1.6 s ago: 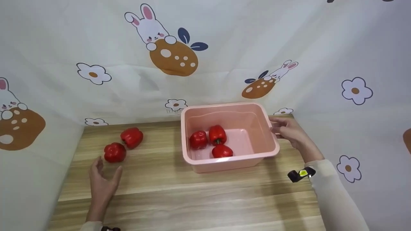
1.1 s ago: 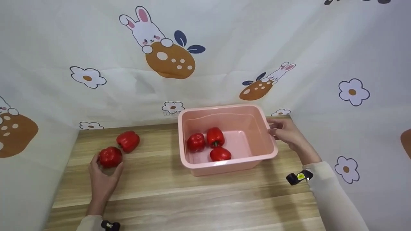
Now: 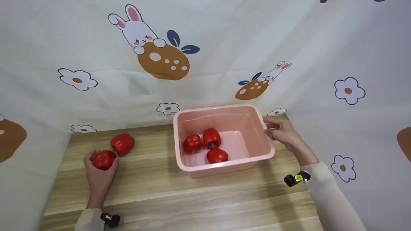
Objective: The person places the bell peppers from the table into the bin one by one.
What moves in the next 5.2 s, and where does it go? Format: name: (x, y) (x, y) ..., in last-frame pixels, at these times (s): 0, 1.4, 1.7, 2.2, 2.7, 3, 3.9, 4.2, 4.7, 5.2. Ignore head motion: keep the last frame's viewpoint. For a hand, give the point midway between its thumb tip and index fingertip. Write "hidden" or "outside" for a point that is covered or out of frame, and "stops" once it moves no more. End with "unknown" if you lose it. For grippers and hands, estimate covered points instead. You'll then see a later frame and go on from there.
red bell pepper: (103, 160) (99, 167) (102, 166) (115, 159) (132, 153) (142, 142) (161, 132) (171, 131) (182, 127) (191, 127)
left hand: (102, 156) (101, 162) (103, 161) (117, 156) (134, 148) (144, 139) (166, 129) (177, 128) (187, 126) (195, 128)

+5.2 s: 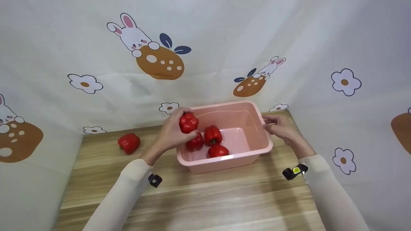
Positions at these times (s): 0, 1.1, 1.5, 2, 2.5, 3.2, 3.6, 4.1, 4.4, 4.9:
red bell pepper: (189, 123) (197, 129) (201, 152) stops
left hand: (193, 124) (203, 131) (202, 124) (196, 124) (179, 126) (149, 133) (135, 140) (123, 153) (121, 154) (123, 151)

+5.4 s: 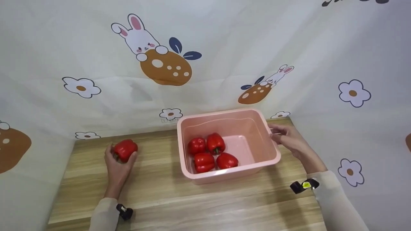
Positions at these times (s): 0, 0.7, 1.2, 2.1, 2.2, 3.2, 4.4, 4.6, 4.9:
red bell pepper: (125, 150) (127, 149) (126, 150) (136, 144) (137, 144) (155, 141) (183, 130) (190, 127) (197, 129)
left hand: (121, 149) (127, 147) (126, 147) (135, 140) (136, 139) (153, 135) (184, 126) (191, 125) (200, 127)

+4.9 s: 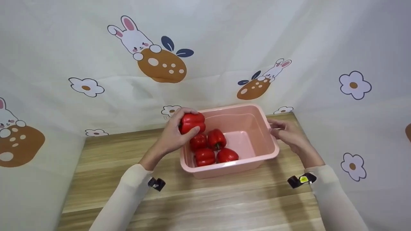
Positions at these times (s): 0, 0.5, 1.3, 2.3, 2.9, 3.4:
red bell pepper: (192, 124) (200, 128) (204, 130) (213, 152) stops
left hand: (197, 123) (205, 129) (210, 135) (189, 134) (177, 136) (170, 140)

